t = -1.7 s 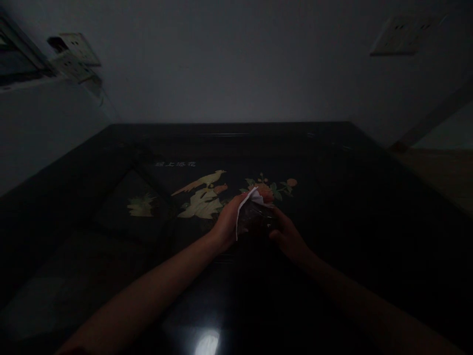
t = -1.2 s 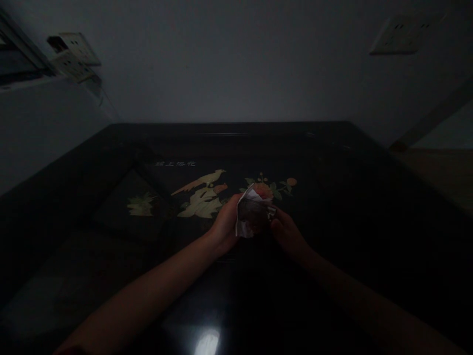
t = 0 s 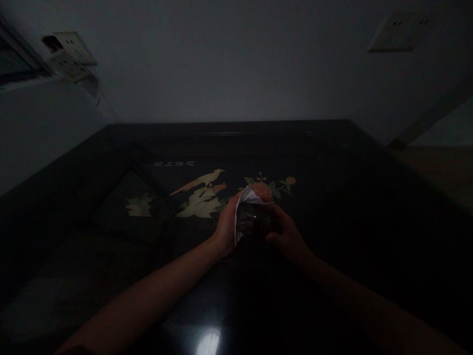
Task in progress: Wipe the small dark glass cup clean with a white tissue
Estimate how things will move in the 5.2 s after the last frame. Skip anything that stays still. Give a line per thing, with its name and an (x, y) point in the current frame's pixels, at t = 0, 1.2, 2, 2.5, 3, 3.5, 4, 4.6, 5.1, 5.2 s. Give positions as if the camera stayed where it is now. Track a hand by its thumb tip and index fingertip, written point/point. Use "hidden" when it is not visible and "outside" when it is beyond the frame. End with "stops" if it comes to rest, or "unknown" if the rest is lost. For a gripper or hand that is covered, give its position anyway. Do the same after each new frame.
small dark glass cup: (256, 219) (272, 203) (282, 206) (275, 206) (281, 206) (287, 205) (280, 206) (280, 210) (288, 206) (287, 206)
white tissue: (243, 207) (249, 194) (281, 212) (269, 197) (261, 194) (268, 203) (279, 211) (269, 203) (266, 209) (270, 212)
left hand: (245, 192)/(260, 199) (256, 195)/(259, 190) (269, 240)/(293, 217) (273, 229)/(286, 198) (261, 208)/(267, 214) (263, 223)/(277, 210) (274, 238)/(290, 226) (267, 221)/(278, 213) (267, 224)/(272, 221) (272, 230)/(276, 227)
right hand: (263, 236)/(259, 208) (284, 205)/(275, 192) (302, 193)/(277, 197) (283, 203)/(272, 199) unknown

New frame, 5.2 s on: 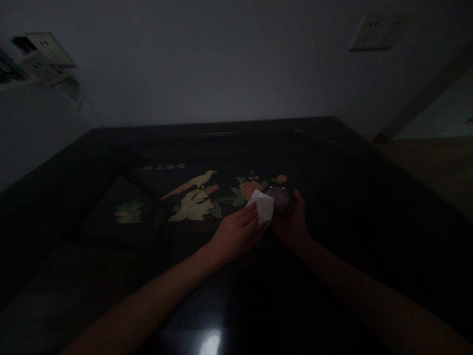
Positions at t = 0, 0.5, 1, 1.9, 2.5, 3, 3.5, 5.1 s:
small dark glass cup: (278, 203) (269, 205) (269, 207) (273, 205) (274, 206) (278, 203) (279, 204) (273, 208)
white tissue: (261, 210) (273, 214) (261, 205) (272, 217) (260, 206) (261, 212) (264, 216) (260, 207)
left hand: (263, 228)/(267, 225) (273, 237)/(279, 225) (265, 220)/(268, 214) (272, 236)/(275, 229) (265, 221)/(264, 216) (265, 225)/(261, 228) (266, 229)/(266, 227) (266, 220)/(266, 213)
right hand: (293, 188)/(275, 191) (284, 194)/(268, 203) (279, 199)/(265, 194) (288, 192)/(271, 198) (285, 193)/(269, 198) (292, 189)/(275, 193) (291, 190)/(275, 193) (281, 194)/(265, 199)

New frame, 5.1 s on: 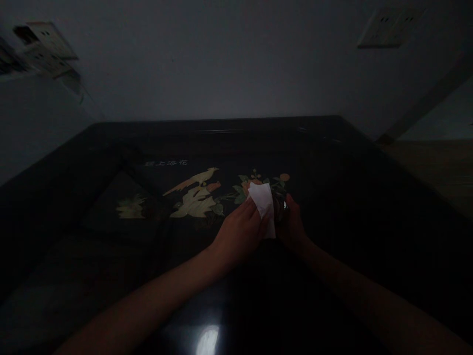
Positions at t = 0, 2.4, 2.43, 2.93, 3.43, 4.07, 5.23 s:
white tissue: (262, 205) (274, 212) (274, 211) (264, 210) (270, 209) (263, 209) (267, 211)
left hand: (268, 218)/(268, 211) (277, 234)/(282, 220) (276, 233)/(281, 218) (270, 227)/(271, 214) (274, 229)/(276, 217) (267, 227)/(268, 217) (273, 231)/(272, 221)

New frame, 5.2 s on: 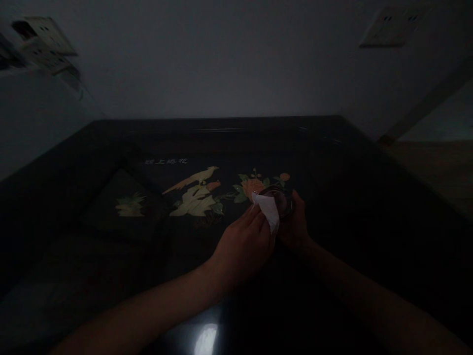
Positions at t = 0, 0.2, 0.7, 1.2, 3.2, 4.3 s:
white tissue: (268, 212) (267, 209) (265, 214) (278, 220) (275, 217) (260, 206)
left hand: (273, 231)/(273, 221) (272, 229)/(273, 219) (270, 236)/(271, 224) (279, 242)/(284, 227) (276, 239)/(281, 223) (261, 217)/(260, 217)

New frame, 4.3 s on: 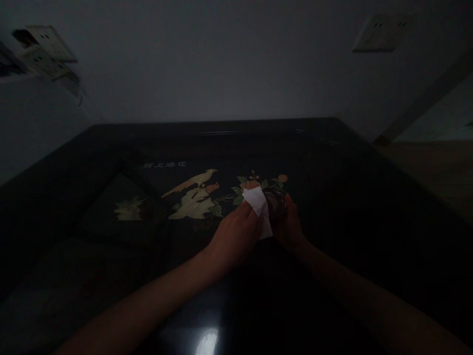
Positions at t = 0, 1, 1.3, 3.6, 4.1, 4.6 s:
small dark glass cup: hidden (274, 200) (274, 205) (277, 203) (271, 206) (294, 180)
white tissue: (258, 207) (267, 219) (260, 209) (266, 215) (253, 201) (256, 215)
left hand: (259, 218)/(258, 219) (266, 241)/(271, 225) (261, 228)/(265, 215) (272, 232)/(274, 219) (258, 211)/(258, 209) (257, 204)/(258, 220)

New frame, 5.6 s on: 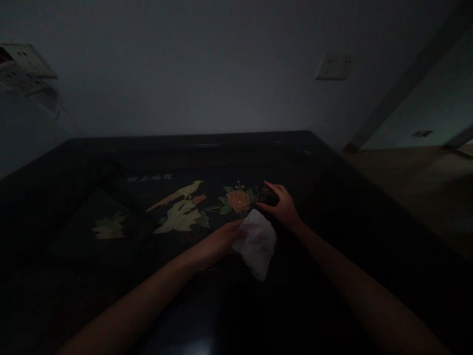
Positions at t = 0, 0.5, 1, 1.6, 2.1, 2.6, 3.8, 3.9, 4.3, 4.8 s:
white tissue: (256, 243) (255, 242) (254, 240) (244, 205) (244, 204) (271, 229) (279, 232) stops
left hand: (253, 233)/(262, 226) (251, 231)/(259, 222) (250, 229)/(259, 222) (230, 204)/(235, 195) (231, 202)/(219, 181) (256, 234)/(257, 211) (277, 251)/(270, 219) (278, 251)/(271, 220) stops
right hand: (257, 203)/(263, 181) (258, 204)/(264, 182) (259, 203)/(264, 183) (267, 187)/(266, 176) (254, 205)/(256, 179) (279, 230)/(273, 207) (285, 242)/(280, 216) (286, 242)/(281, 215) (283, 248)/(273, 222) (284, 249)/(279, 218)

